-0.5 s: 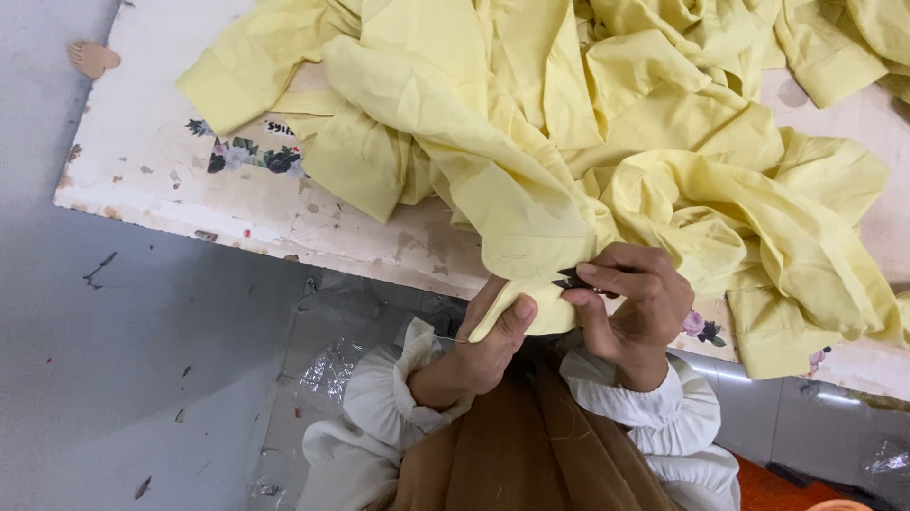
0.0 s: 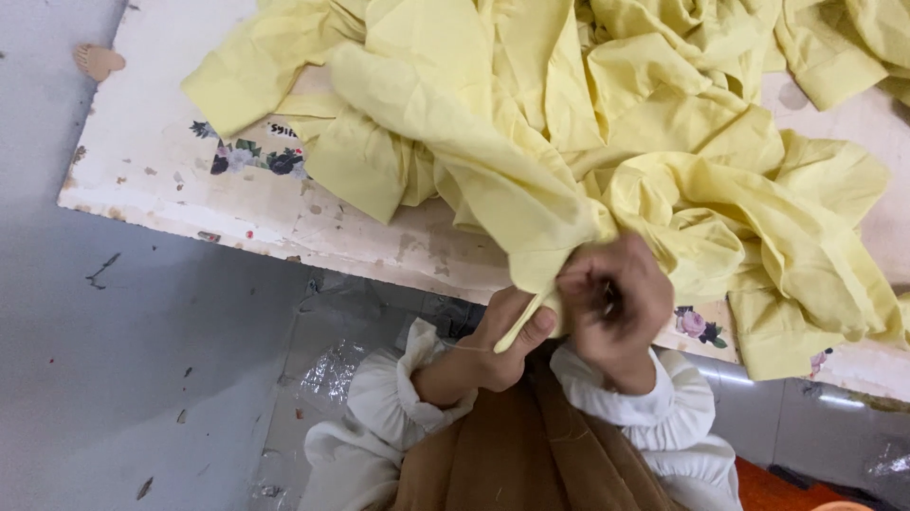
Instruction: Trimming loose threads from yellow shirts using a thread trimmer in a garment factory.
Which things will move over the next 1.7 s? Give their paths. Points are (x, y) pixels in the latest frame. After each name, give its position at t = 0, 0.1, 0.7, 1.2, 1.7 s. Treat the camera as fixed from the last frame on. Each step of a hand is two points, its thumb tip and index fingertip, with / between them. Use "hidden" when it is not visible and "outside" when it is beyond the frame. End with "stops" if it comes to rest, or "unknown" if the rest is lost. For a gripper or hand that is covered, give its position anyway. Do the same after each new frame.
black thread trimmer: (609, 295) (647, 293) (594, 296) (602, 274) (615, 290)
left hand: (551, 313)/(577, 283) (540, 317)/(571, 305) (565, 327)/(578, 284) (553, 334)/(571, 293) (552, 329)/(572, 305)
right hand: (565, 270)/(555, 281) (592, 289)/(583, 292) (564, 308)/(579, 295) (579, 284)/(602, 264) (577, 302)/(608, 265)

